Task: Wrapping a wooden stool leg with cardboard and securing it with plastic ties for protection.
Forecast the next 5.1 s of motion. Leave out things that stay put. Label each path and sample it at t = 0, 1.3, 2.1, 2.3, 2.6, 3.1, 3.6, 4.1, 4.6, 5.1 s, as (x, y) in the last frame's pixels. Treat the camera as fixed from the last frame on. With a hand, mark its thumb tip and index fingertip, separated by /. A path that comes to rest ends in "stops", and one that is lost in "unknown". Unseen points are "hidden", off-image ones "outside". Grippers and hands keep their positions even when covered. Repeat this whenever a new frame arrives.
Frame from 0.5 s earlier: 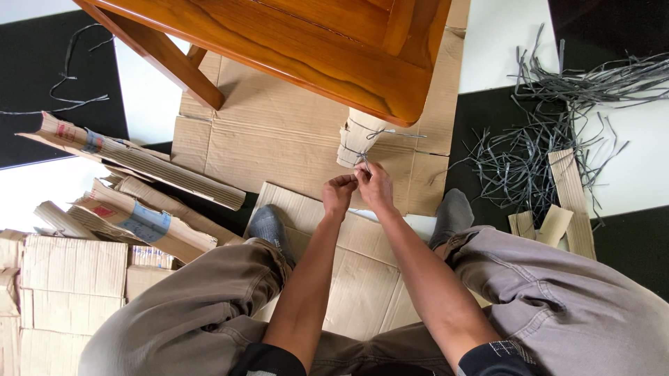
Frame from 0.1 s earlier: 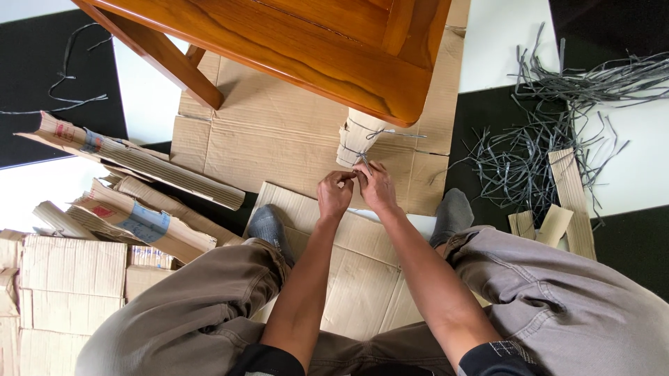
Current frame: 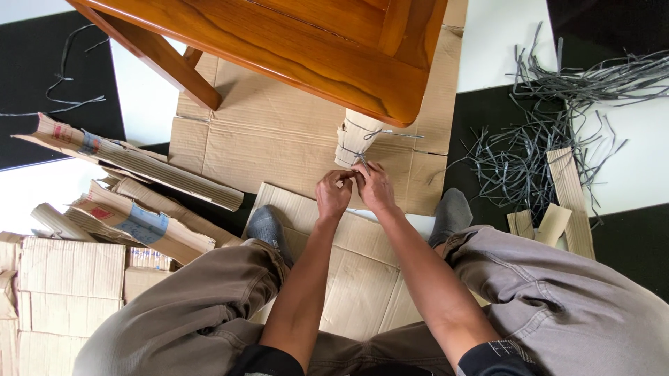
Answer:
left hand: (346, 181)/(353, 176) (348, 168)/(350, 170) (347, 169)/(349, 170) (348, 173)/(347, 169) (347, 175)/(346, 170) (348, 170)/(347, 170) (342, 165)/(342, 165) (344, 165)/(346, 168) (349, 165)/(348, 168) (351, 165)/(351, 167)

